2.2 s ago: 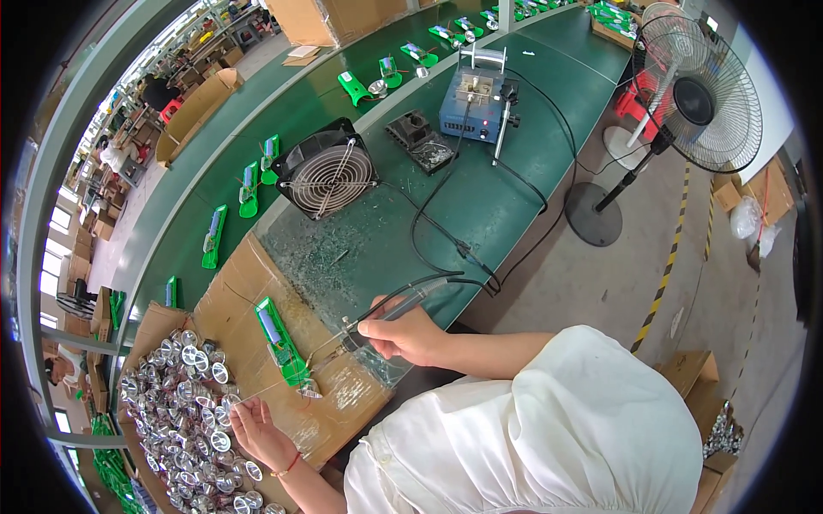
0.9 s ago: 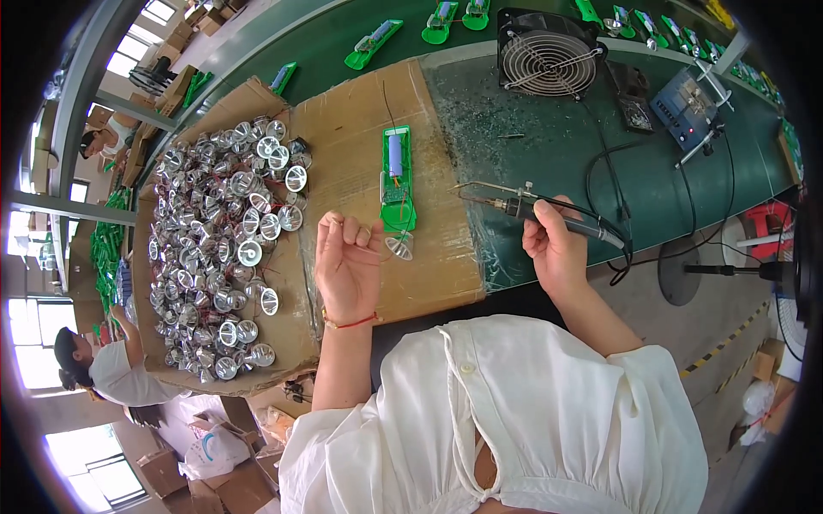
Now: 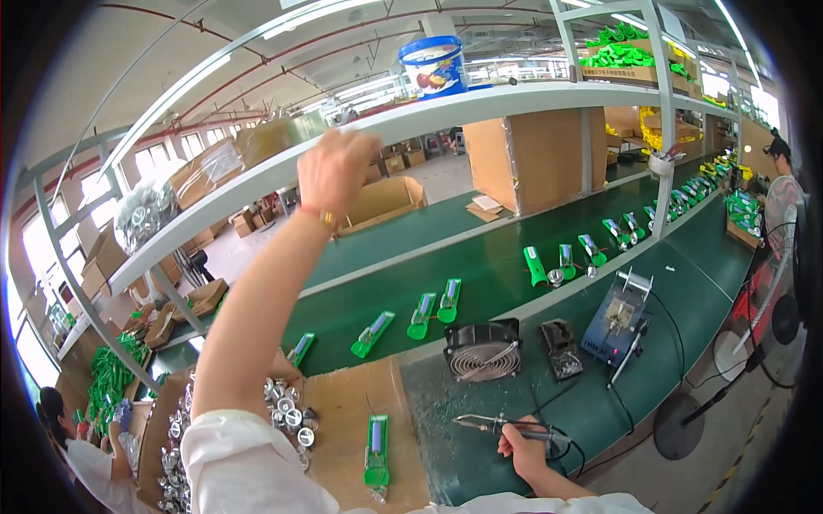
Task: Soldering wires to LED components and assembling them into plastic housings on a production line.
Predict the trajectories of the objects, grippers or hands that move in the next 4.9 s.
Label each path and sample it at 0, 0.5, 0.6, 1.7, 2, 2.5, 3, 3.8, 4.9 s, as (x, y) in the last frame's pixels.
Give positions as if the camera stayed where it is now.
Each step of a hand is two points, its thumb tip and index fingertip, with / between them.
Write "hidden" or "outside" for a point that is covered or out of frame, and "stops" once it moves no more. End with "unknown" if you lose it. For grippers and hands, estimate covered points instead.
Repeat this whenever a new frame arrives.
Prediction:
soldering iron with solder feed tube: (517, 430) (508, 423) (508, 425) (503, 438) (498, 440) (499, 440) (503, 440) (507, 437) (457, 460)
green plastic housing with battery: (422, 316) (422, 316) (422, 316) (422, 316) (422, 316) (391, 348) (371, 372) (332, 414) (332, 414)
green plastic housing with battery: (449, 299) (449, 299) (449, 299) (449, 299) (449, 299) (413, 345) (358, 395) stops
silver LED reflector with wires: (379, 493) (379, 493) (379, 493) (379, 493) (379, 493) (379, 493) (379, 493) (379, 493) (380, 458)
left hand: (369, 146)/(370, 142) (414, 20)/(412, 17) (417, 22)/(415, 19) (335, 386)/(320, 361) (440, 316)/(429, 305) (400, 364)/(397, 362) (388, 342)/(381, 319) (345, 470)/(335, 475) (392, 452)/(390, 453)
right hand: (505, 424)/(510, 430) (495, 415)/(502, 422) (494, 411)/(501, 418) (484, 436)/(494, 435) (480, 440)/(491, 436) (480, 441)/(491, 437) (485, 439)/(495, 435) (493, 433)/(501, 430) (444, 454)/(453, 454)

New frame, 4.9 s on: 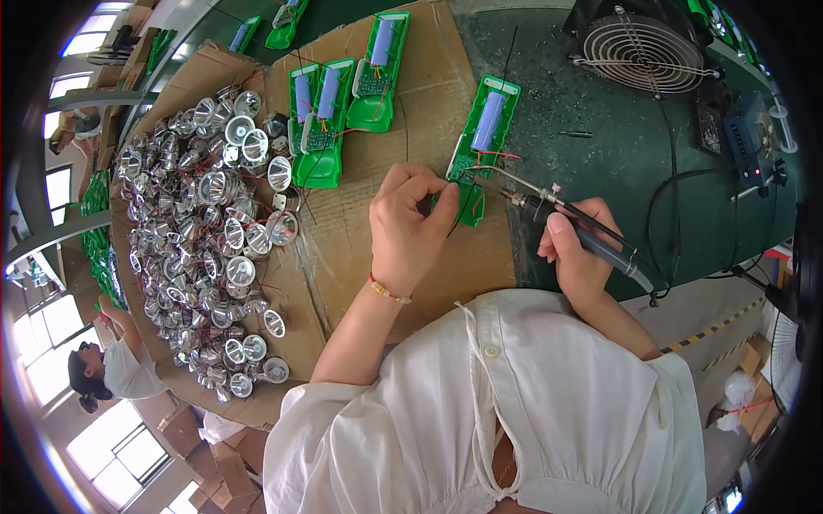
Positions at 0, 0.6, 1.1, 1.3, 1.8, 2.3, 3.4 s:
soldering iron with solder feed tube: (572, 229) (575, 226) (573, 224) (575, 226) (585, 231) (590, 235) (584, 241)
silver LED reflector with wires: (431, 204) (428, 205) (427, 205) (427, 205) (425, 204) (413, 212) (460, 240)
right hand: (553, 212)/(563, 212) (559, 209)/(566, 211) (558, 205)/(565, 210) (556, 210)/(565, 211) (569, 215)/(576, 212) (579, 222)/(585, 218) (573, 232)/(581, 228)

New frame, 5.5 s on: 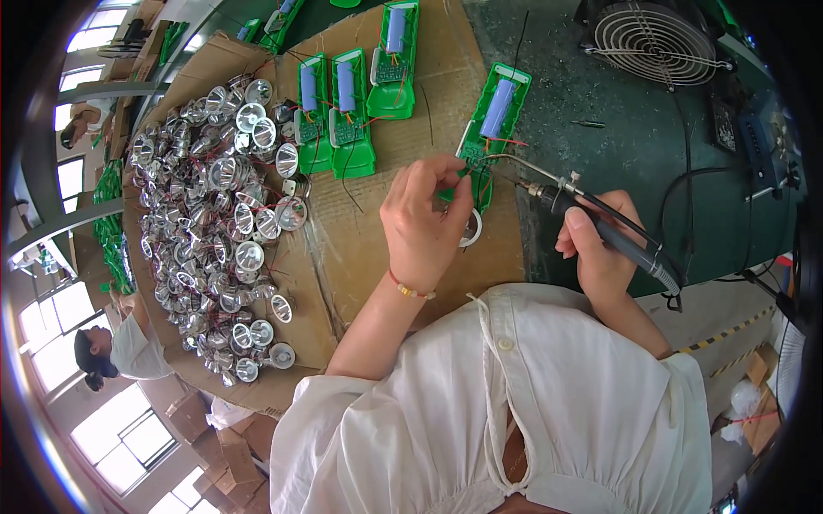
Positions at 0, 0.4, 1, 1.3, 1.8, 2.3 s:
soldering iron with solder feed tube: (592, 222) (599, 224) (625, 212) (637, 220) (650, 209) (601, 258)
green plastic housing with battery: (393, 60) (393, 60) (393, 60) (397, 67) (401, 76) (424, 85)
green plastic housing with battery: (491, 134) (491, 134) (486, 134) outside outside outside
silver LED reflector with wires: (468, 227) (468, 227) (455, 226) (484, 4) outside outside
right hand: (571, 209)/(583, 205) (579, 210)/(589, 205) (625, 207)/(632, 202) (626, 203)/(633, 203) (641, 197)/(646, 196) (577, 243)/(589, 232)

